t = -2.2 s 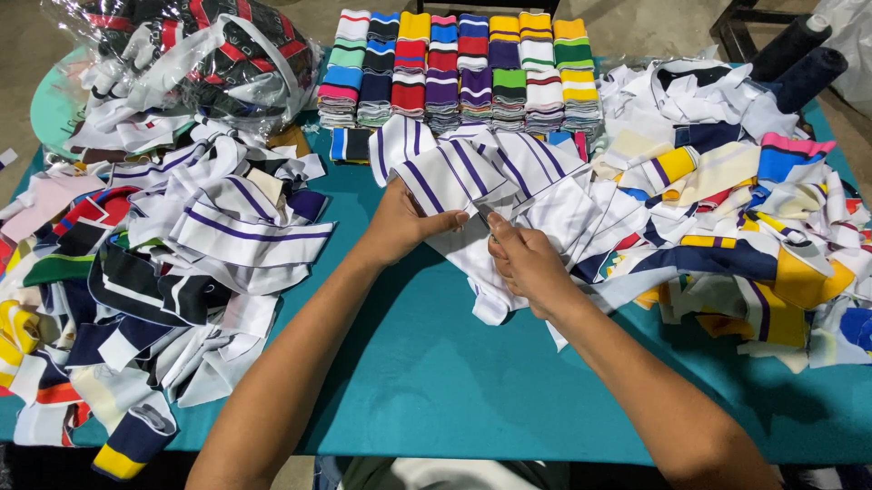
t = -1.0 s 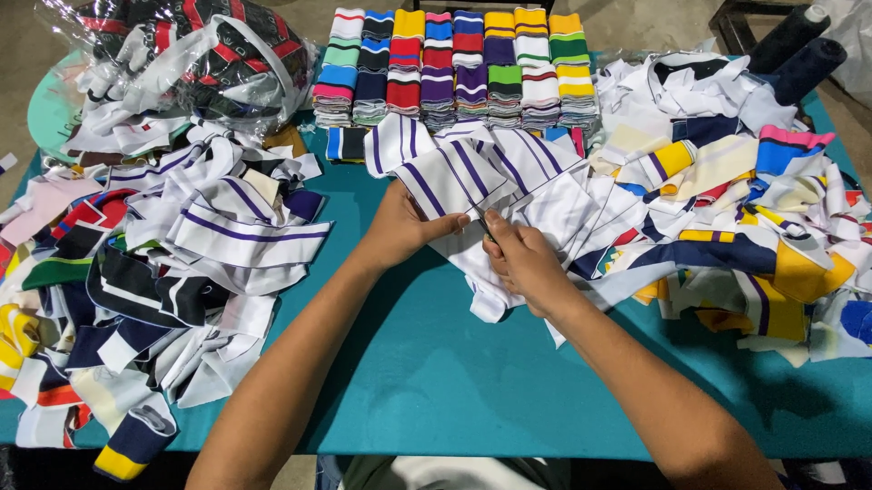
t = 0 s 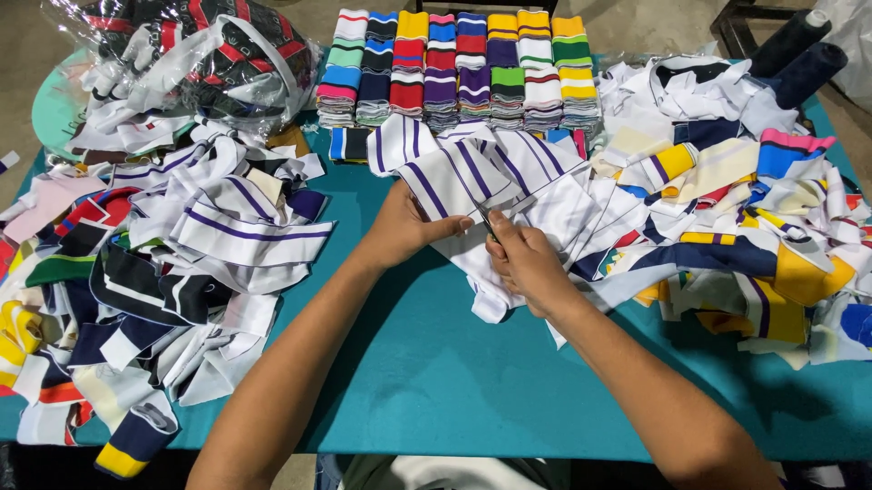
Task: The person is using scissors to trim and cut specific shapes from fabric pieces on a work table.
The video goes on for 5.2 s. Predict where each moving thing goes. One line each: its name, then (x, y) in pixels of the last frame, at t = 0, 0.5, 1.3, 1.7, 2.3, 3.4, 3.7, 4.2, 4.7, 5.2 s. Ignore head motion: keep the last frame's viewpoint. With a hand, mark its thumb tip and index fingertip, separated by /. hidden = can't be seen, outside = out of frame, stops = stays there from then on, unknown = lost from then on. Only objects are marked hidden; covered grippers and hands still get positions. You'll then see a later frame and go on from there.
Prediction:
small red-handled scissors: (488, 225) (487, 222) (486, 221) (489, 219) (489, 221) (487, 219) (489, 222) (487, 220) (489, 222) (549, 204)
left hand: (465, 215)/(460, 178) (468, 220)/(464, 184) (474, 228)/(470, 187) (476, 231)/(476, 192) (475, 228)/(477, 197) (479, 237)/(483, 207) (480, 242)/(482, 206) (478, 241)/(481, 198) (475, 249)/(481, 197) (461, 240)/(466, 184)
right hand: (491, 208)/(498, 257) (491, 209)/(498, 258) (489, 209)/(498, 258) (493, 206)/(498, 254) (492, 207)/(497, 253) (492, 207)/(498, 254) (493, 206)/(496, 251) (492, 205)/(496, 253) (494, 205)/(497, 254) (523, 190)/(529, 217)

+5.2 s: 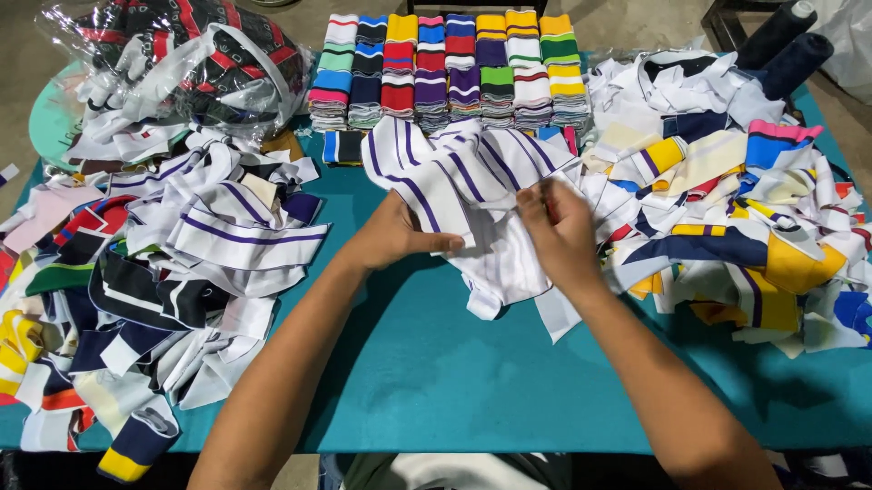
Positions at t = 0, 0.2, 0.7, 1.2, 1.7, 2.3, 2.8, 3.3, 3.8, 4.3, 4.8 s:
white fabric with purple stripes: (463, 180) (469, 195) (475, 206) (469, 191) (468, 184) (469, 183) (470, 182) (471, 183) (469, 183) (471, 185) (475, 188)
small red-handled scissors: (544, 201) (536, 198) (542, 199) (519, 211) (483, 228) (483, 225) (481, 224) (482, 224) (479, 221) (482, 226) (485, 231)
left hand: (458, 239)/(462, 184) (465, 277)/(483, 208) (468, 206)/(472, 178) (464, 212)/(440, 167) (460, 222)/(433, 151) (469, 226)/(441, 155) (470, 225)/(441, 155) (467, 228)/(445, 160) (467, 225)/(440, 156) (470, 232)/(450, 162) (479, 243)/(468, 178)
right hand: (518, 188)/(524, 215) (504, 204)/(506, 205) (517, 202)/(520, 197) (523, 198)/(504, 207) (487, 217)/(491, 262) (484, 213)/(488, 252) (485, 218)/(473, 246) (485, 219)/(472, 245) (486, 217)/(475, 246) (483, 214)/(487, 252) (488, 212)/(491, 252)

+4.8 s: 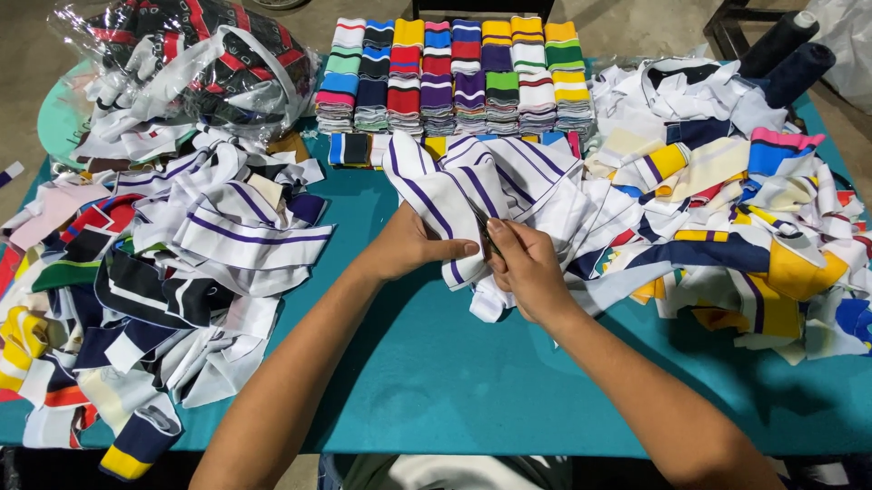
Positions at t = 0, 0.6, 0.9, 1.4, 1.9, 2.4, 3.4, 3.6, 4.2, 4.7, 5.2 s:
white fabric with purple stripes: (478, 193) (477, 197) (474, 193) (492, 224) (472, 227) (501, 193) (489, 184) (488, 184) (485, 183) (493, 186) (493, 188)
small red-handled scissors: (488, 235) (501, 257) (551, 209) (550, 198) (539, 208) (563, 201) (485, 248) (479, 241) (493, 244) (482, 242) (483, 237)
left hand: (482, 248)/(471, 183) (441, 181)/(434, 167) (434, 183)/(437, 169) (465, 181)/(476, 220) (431, 182)/(416, 190) (469, 220)/(459, 195) (464, 224)/(439, 175) (463, 223)/(434, 175) (456, 210)/(429, 175) (468, 234)/(434, 181) (482, 238)/(447, 180)
right hand: (490, 217)/(493, 257) (468, 261)/(492, 281) (513, 204)/(531, 209) (522, 190)/(517, 187) (532, 221)/(534, 191) (532, 197)/(535, 194) (485, 232)/(478, 268) (489, 233)/(476, 257) (500, 212)/(504, 275) (488, 222)/(502, 280) (491, 228)/(482, 263)

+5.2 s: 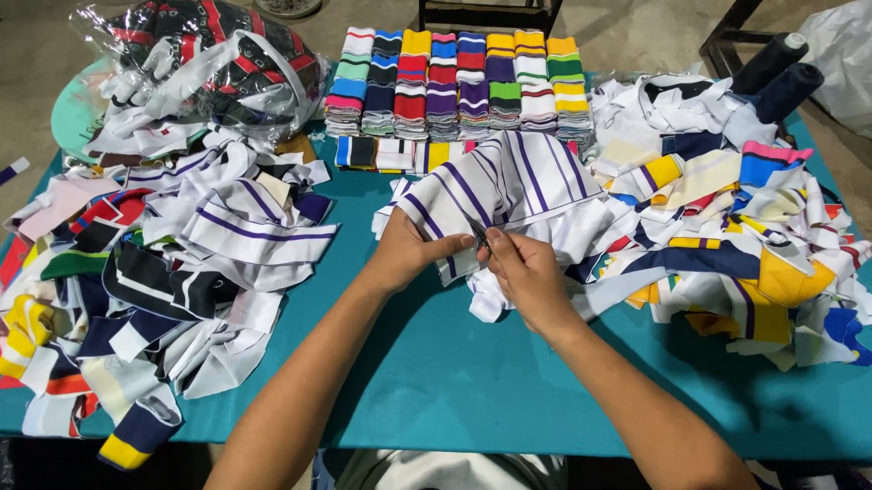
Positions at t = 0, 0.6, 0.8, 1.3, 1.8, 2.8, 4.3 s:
left hand: (482, 238)/(449, 183) (482, 246)/(450, 178) (483, 246)/(451, 177) (488, 258)/(464, 190) (488, 263)/(469, 195) (477, 240)/(456, 195) (476, 245)/(458, 190)

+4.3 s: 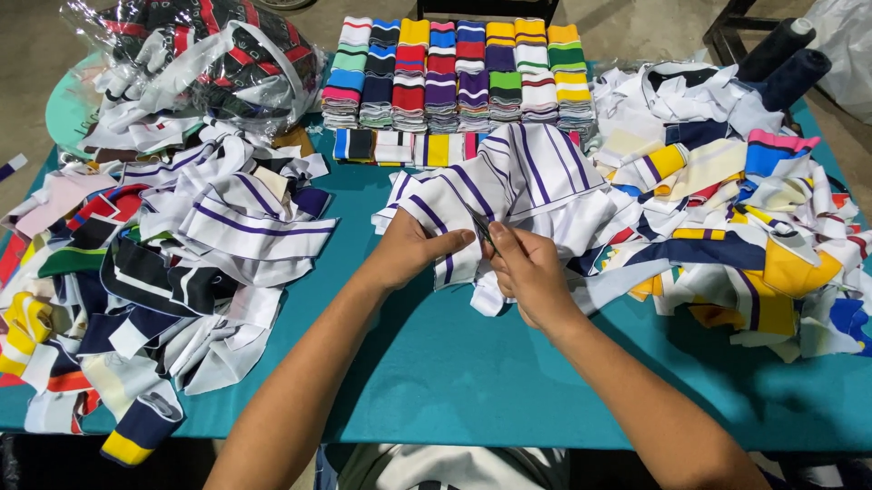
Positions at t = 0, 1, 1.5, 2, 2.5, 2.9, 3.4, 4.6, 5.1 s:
white fabric with purple stripes: (495, 186) (497, 189) (497, 190) (499, 193) (500, 196) (501, 196) (501, 200) (496, 208) (496, 211)
small red-handled scissors: (484, 231) (484, 230) (483, 230) (485, 230) (486, 233) (485, 233) (486, 239) (537, 225) (521, 224)
left hand: (477, 237)/(459, 182) (484, 246)/(473, 191) (481, 250)/(479, 197) (483, 260)/(481, 203) (483, 265)/(486, 217) (480, 273)/(479, 242) (476, 268)/(469, 242) (467, 266)/(474, 220) (477, 225)/(460, 257)
right hand: (492, 224)/(484, 259) (493, 222)/(485, 258) (493, 222)/(486, 260) (493, 220)/(486, 261) (495, 222)/(486, 261) (495, 221)/(486, 260) (490, 226)/(485, 265) (523, 223)/(529, 246) (494, 236)/(497, 209)

